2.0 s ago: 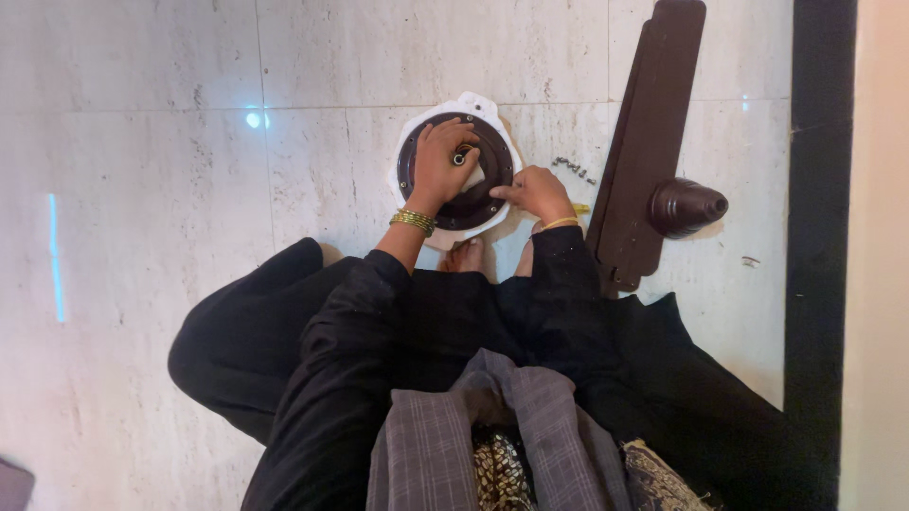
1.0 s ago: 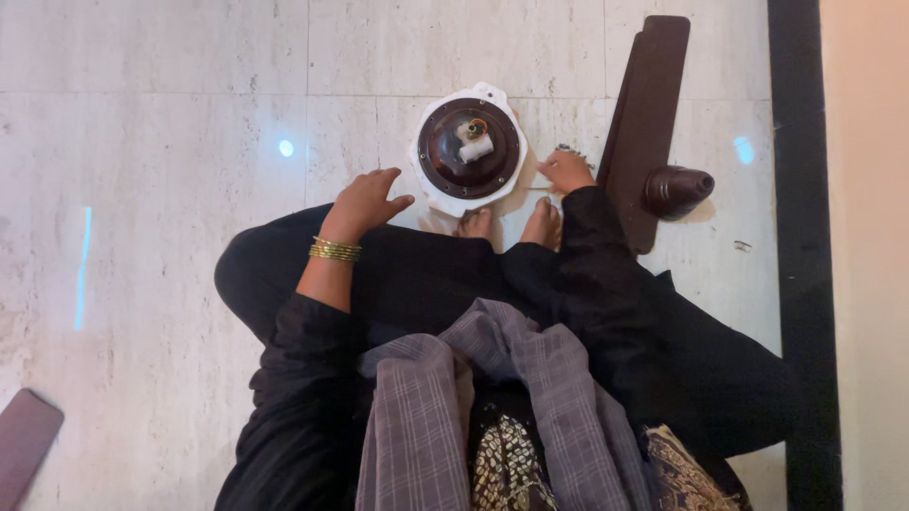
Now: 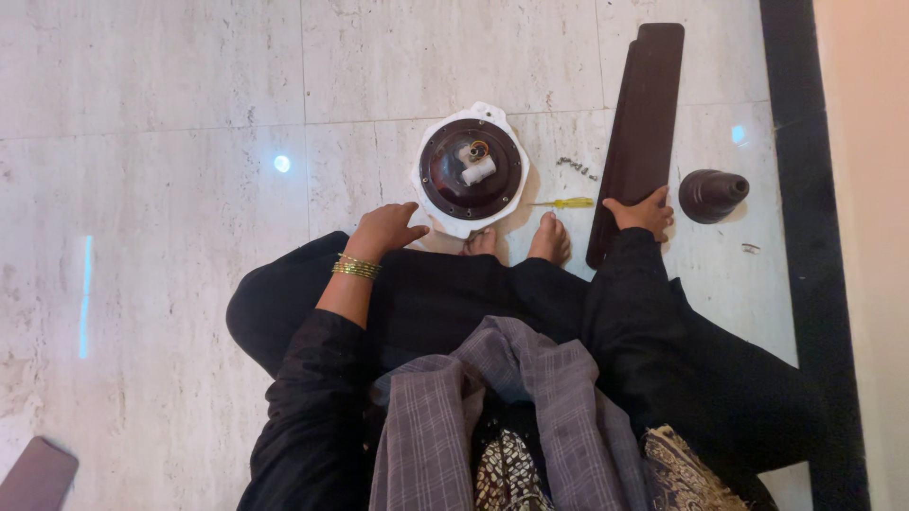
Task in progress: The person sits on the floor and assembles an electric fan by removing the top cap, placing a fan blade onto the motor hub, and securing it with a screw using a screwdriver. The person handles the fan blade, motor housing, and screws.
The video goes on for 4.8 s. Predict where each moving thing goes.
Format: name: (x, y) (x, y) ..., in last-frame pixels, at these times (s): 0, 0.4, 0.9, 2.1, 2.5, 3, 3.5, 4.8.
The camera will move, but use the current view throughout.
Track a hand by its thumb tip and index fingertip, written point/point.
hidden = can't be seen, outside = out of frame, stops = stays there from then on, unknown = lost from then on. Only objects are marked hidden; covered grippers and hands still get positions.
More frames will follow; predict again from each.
long brown fan blade: (639, 145) (639, 138) (643, 135) (590, 103) (513, 123) (337, 143) (336, 122) (234, 164)
left hand: (426, 230)/(414, 211) (425, 230)/(412, 208) (423, 230)/(411, 208) (446, 225)/(440, 197) (440, 195)/(439, 176) (342, 156)/(403, 146) (374, 158)/(374, 140) (268, 165)/(272, 166)
right hand: (608, 204)/(672, 189) (608, 199)/(669, 189) (614, 205)/(661, 197) (582, 144)/(535, 146) (531, 166)/(485, 175) (437, 171)/(435, 194) (460, 149)/(451, 157) (478, 154)/(487, 128)

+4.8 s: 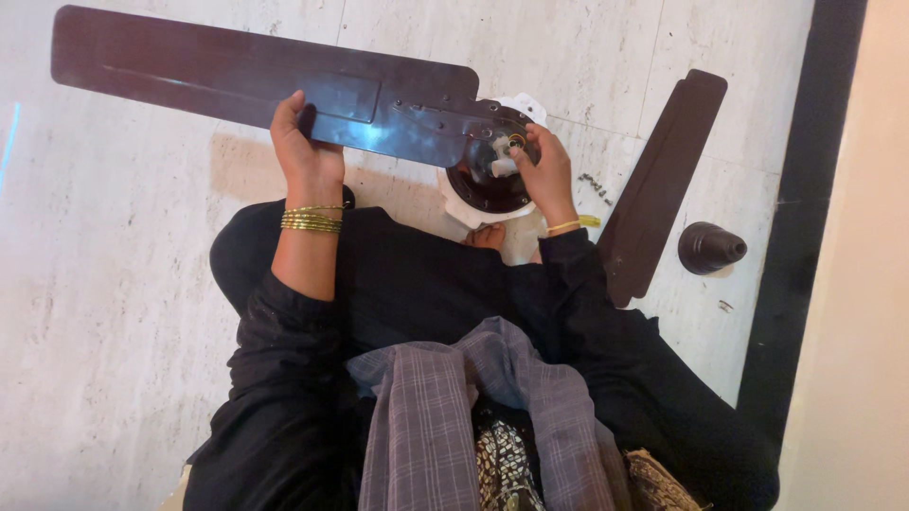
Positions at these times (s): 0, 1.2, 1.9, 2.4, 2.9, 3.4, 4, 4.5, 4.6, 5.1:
round brown fan motor in white foam base: (496, 160) (496, 161) (515, 149) (517, 151) (515, 142) (521, 135) (519, 132) (521, 143) (513, 151) (513, 151)
long brown fan blade: (270, 85) (266, 78) (306, 81) (320, 90) (289, 97) (256, 83) (287, 97) (313, 88) (311, 89) (283, 66)
left hand: (297, 94)/(299, 96) (305, 100)/(308, 100) (319, 98)/(328, 87) (325, 105)/(335, 100) (319, 111)/(324, 109) (316, 108)/(323, 101) (319, 108)/(327, 101) (343, 103)/(343, 102) (347, 103)/(346, 101) (344, 104)/(351, 96)
right hand: (514, 152)/(530, 129) (501, 166)/(505, 129) (482, 170)/(554, 153) (482, 172)/(554, 143) (498, 176)/(560, 120) (537, 129)/(555, 102) (492, 120)/(525, 87) (508, 98)/(516, 85) (514, 106)/(510, 102) (464, 147)/(460, 140)

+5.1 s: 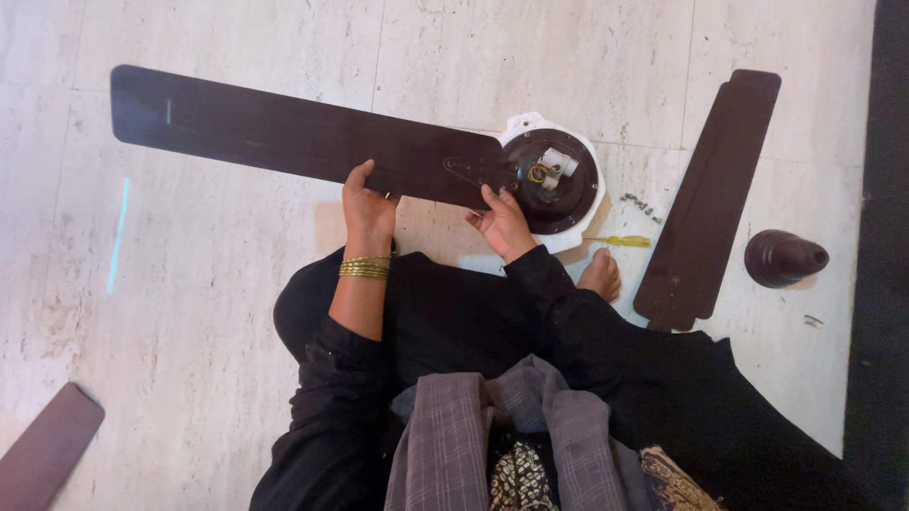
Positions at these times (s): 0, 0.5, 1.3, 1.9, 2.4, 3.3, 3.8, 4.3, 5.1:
long brown fan blade: (313, 139) (300, 168) (273, 157) (291, 164) (293, 152) (299, 149) (296, 152) (299, 155) (305, 162)
small metal screw: hidden hidden hidden hidden hidden hidden hidden (629, 199) (509, 148)
left hand: (369, 164)/(375, 155) (362, 183)/(367, 180) (360, 177)/(364, 171) (360, 177)/(360, 177) (366, 176)/(371, 173) (368, 173)/(369, 171) (368, 176)/(369, 173) stops
right hand: (487, 187)/(484, 181) (479, 190)/(475, 183) (615, 113)/(606, 125) (624, 127)/(608, 129) (589, 172)/(594, 167) (622, 208)/(616, 200) (624, 205)/(620, 205) (634, 196)/(633, 189) (517, 154)/(512, 150)

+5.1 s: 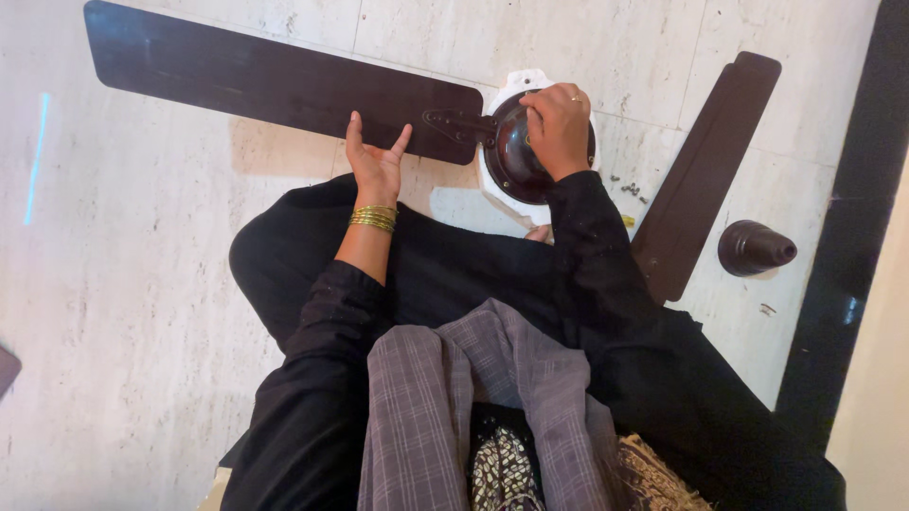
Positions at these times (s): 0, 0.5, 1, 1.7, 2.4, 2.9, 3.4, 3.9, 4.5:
long brown fan blade: (287, 84) (294, 88) (293, 88) (301, 86) (319, 96) stops
small metal screw: (523, 101) (500, 97) (493, 121) (575, 93) (508, 132) stops
left hand: (354, 116)/(357, 111) (359, 119)/(362, 116) (359, 120)/(364, 118) (366, 123)/(365, 123) stops
right hand: (530, 109)/(525, 104) (509, 114)/(500, 106) (504, 117)/(498, 112) (582, 95)/(579, 88) (513, 137)/(512, 131) (510, 137)/(508, 131) (510, 140)/(508, 133) stops

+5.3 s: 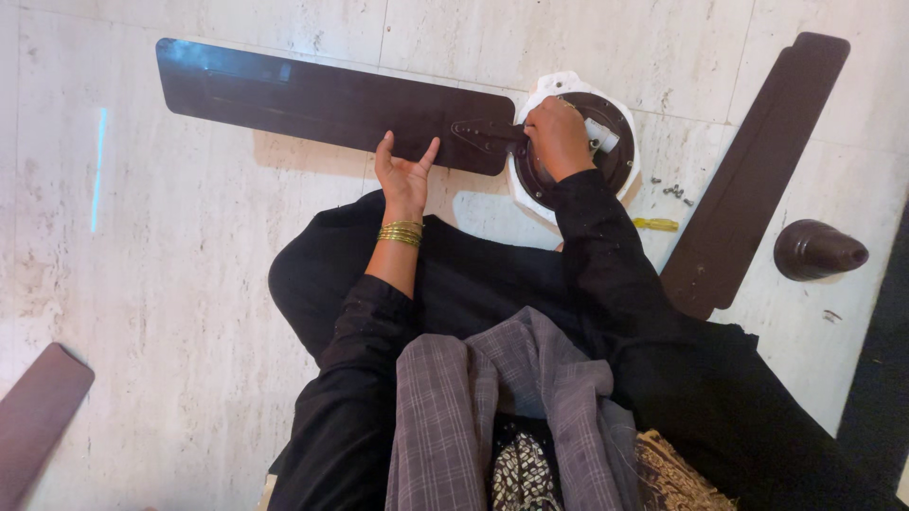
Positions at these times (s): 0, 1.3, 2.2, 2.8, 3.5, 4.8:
long brown fan blade: (338, 105) (338, 105) (338, 105) (337, 105) (338, 102) (320, 100)
right hand: (524, 132)/(528, 128) (523, 134)/(529, 126) (525, 133)/(527, 131) (518, 131)/(530, 124) (518, 127)/(529, 122) (705, 66)/(697, 77)

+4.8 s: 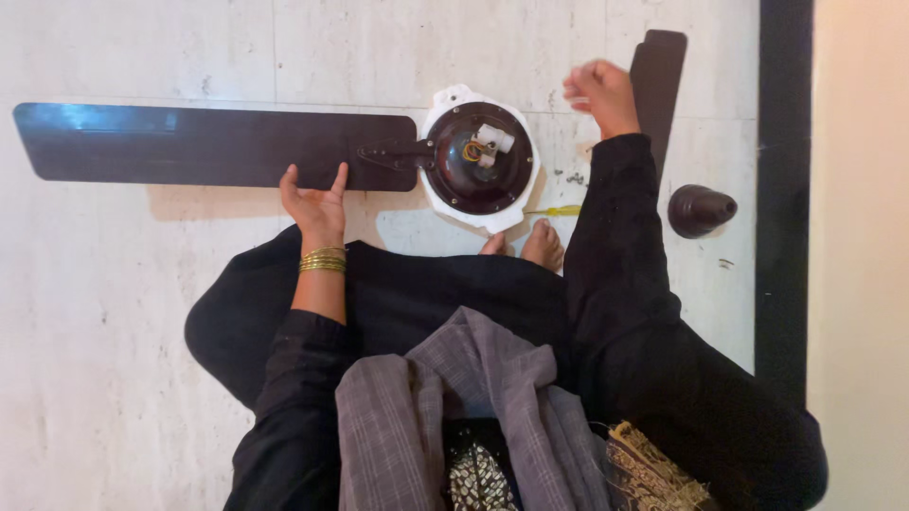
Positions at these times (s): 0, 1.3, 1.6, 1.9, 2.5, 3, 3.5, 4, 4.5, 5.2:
small metal screw: hidden (557, 108) (496, 96) (436, 155) stops
left hand: (292, 167)/(297, 159) (303, 161)/(303, 158) (304, 162)/(307, 160) (307, 164)/(309, 162) (309, 165)/(312, 165) stops
right hand: (582, 78)/(578, 87) (555, 112)/(556, 108) (500, 99)/(496, 92) (443, 156)/(438, 152) (434, 171)/(435, 162) (438, 166)/(438, 161) (434, 169)/(442, 161) (437, 169)/(435, 161) (437, 149)/(433, 147) (436, 165)/(438, 159)

